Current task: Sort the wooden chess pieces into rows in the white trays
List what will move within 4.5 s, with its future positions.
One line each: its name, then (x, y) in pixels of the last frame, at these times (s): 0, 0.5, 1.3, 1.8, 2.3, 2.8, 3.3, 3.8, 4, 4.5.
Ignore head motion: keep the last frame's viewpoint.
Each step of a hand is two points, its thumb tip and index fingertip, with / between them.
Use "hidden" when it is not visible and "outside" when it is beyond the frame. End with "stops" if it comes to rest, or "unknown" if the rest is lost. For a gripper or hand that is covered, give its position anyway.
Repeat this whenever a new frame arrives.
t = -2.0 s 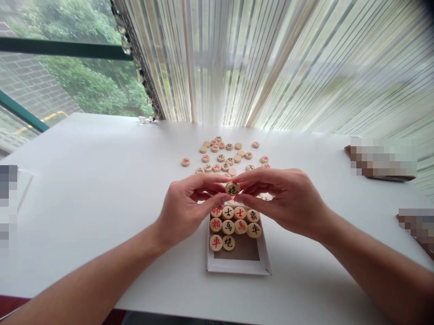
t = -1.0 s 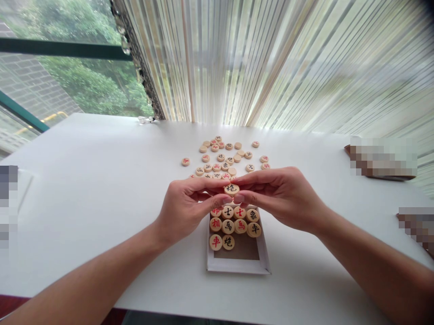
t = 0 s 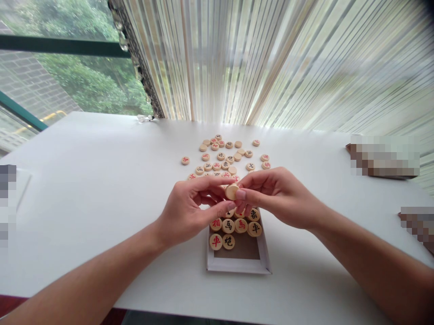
round wooden chess piece with black cannon character: (233, 192) (235, 200) (232, 197) (234, 200) (234, 198) (233, 199) (231, 190) (237, 200) (238, 203) (242, 203)
left hand: (236, 206)/(237, 182) (236, 210)/(242, 198) (239, 212)/(235, 190) (235, 207)/(236, 197) (235, 208)/(237, 195) (235, 211)/(237, 193) (232, 198)/(232, 189) (229, 202)/(234, 202) (230, 204)/(237, 206) (216, 189)/(228, 182)
right hand: (231, 206)/(232, 204) (225, 218)/(240, 214) (235, 202)/(236, 207) (220, 220)/(236, 212) (224, 209)/(239, 216) (229, 202)/(241, 217) (230, 199)/(223, 200) (233, 215)/(230, 205) (237, 217)/(230, 208) (242, 213)/(242, 207)

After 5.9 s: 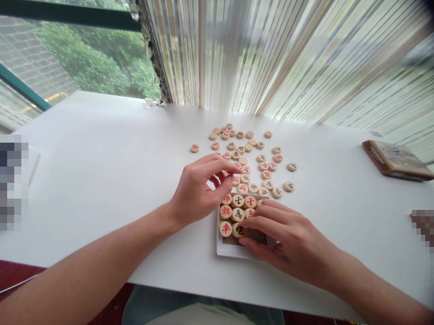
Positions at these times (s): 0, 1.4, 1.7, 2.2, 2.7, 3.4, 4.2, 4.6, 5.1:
round wooden chess piece with red cannon character: (267, 174) (267, 174) (267, 174) (267, 174) (267, 174) (267, 174) (279, 172) (261, 199) (263, 200)
left hand: (229, 176)/(243, 176) (225, 167)/(233, 165) (219, 158)/(223, 155) (221, 163)/(226, 161) (223, 165)/(228, 164) (225, 168)/(230, 167) (233, 175)/(238, 176) (260, 202)/(266, 198) (263, 204)/(268, 202)
right hand: (245, 235)/(241, 232) (298, 166)/(296, 177) (307, 158)/(300, 166) (299, 162)/(295, 172) (297, 162)/(292, 172) (277, 178)/(262, 171) (277, 178)/(279, 171) (263, 208)/(264, 199) (264, 208)/(263, 200)

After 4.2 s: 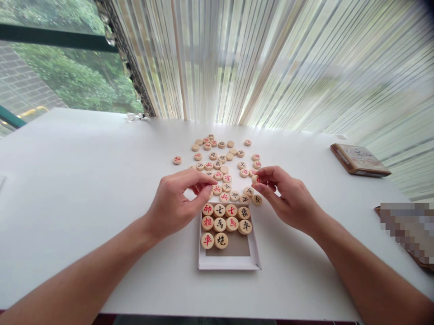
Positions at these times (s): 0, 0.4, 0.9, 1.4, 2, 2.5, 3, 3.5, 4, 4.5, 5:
round wooden chess piece with red cannon character: (256, 180) (236, 209) (238, 210) (241, 213) (242, 212) (241, 208) (241, 209) (244, 217) (241, 216) (246, 223) (244, 226)
left hand: (211, 187)/(216, 187) (236, 212)/(242, 207) (238, 214)/(243, 211) (237, 216)/(245, 212) (240, 214)/(247, 210) (240, 216)/(248, 197) (240, 220)/(250, 199) (236, 226)/(252, 211) (239, 225)/(244, 208) (238, 229)/(251, 219) (243, 232)/(252, 220)
right hand: (255, 185)/(256, 179) (239, 217)/(239, 209) (240, 218)/(238, 210) (240, 219)/(243, 216) (243, 215)/(241, 216) (246, 211)/(241, 207) (237, 227)/(238, 211) (235, 236)/(244, 221) (244, 221)/(244, 220) (237, 253)/(251, 227) (237, 243)/(250, 233)

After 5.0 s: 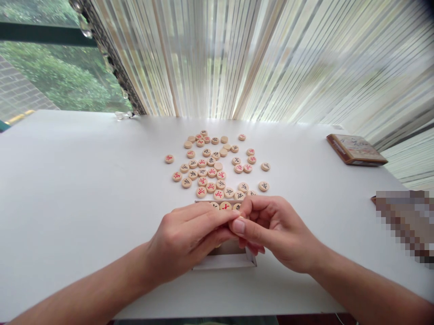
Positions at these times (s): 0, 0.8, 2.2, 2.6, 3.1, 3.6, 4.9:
round wooden chess piece with red cannon character: (236, 225) (234, 220) (232, 211) (232, 212) (232, 218) (237, 226) (236, 227)
left hand: (235, 231)/(244, 218) (229, 229)/(241, 215) (230, 222)/(235, 206) (229, 219)/(236, 211) (233, 229)/(235, 209) (235, 232)/(239, 223) (238, 235)/(242, 225)
right hand: (228, 243)/(242, 232) (235, 247)/(236, 226) (233, 226)/(230, 204) (230, 232)/(229, 213) (228, 241)/(233, 229) (223, 246)/(236, 235) (226, 238)/(244, 234)

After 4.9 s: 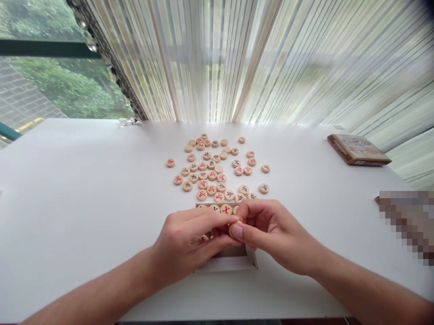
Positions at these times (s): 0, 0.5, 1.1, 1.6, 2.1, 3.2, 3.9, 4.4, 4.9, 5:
round wooden chess piece with red cannon character: (235, 229) (232, 219) (235, 228) (231, 244) (228, 245) stops
round wooden chess piece with red cannon character: (239, 171) (239, 171) (239, 171) (239, 171) (239, 171) (239, 171) (239, 171) (240, 176) (236, 202) (228, 214)
left hand: (237, 237)/(240, 227) (230, 224)/(232, 219) (219, 222)/(235, 228) (205, 207)/(220, 212) (204, 208)/(219, 213) (204, 208)/(220, 212) (198, 191)/(210, 192) (201, 195)/(213, 196) (209, 200)/(217, 199) (217, 209)/(223, 206)
right hand: (224, 240)/(243, 236) (230, 228)/(226, 225) (237, 236)/(239, 235) (234, 248)/(234, 249) (231, 247)/(232, 253) (227, 250)/(235, 252) (247, 173)/(241, 170) (238, 175)/(239, 175) (234, 206)/(240, 197) (232, 218)/(235, 206)

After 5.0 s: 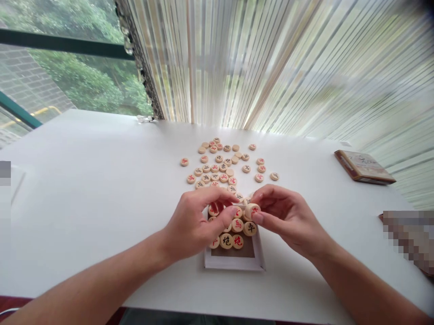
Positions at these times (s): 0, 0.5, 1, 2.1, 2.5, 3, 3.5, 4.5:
round wooden chess piece with red cannon character: (252, 211) (245, 215) (251, 212) (250, 207) (252, 208) (256, 216) (256, 219) (263, 221)
left hand: (234, 208)/(240, 206) (242, 220)/(248, 211) (248, 223)/(256, 207) (245, 216)/(252, 198) (252, 220)/(254, 199) (245, 229)/(259, 216) (248, 232)/(258, 220) (245, 235)/(259, 223)
right hand: (249, 217)/(250, 207) (244, 230)/(245, 206) (248, 221)/(248, 212) (249, 217)/(248, 207) (249, 221)/(247, 210) (243, 244)/(247, 218) (248, 230)/(252, 227) (247, 249)/(252, 232)

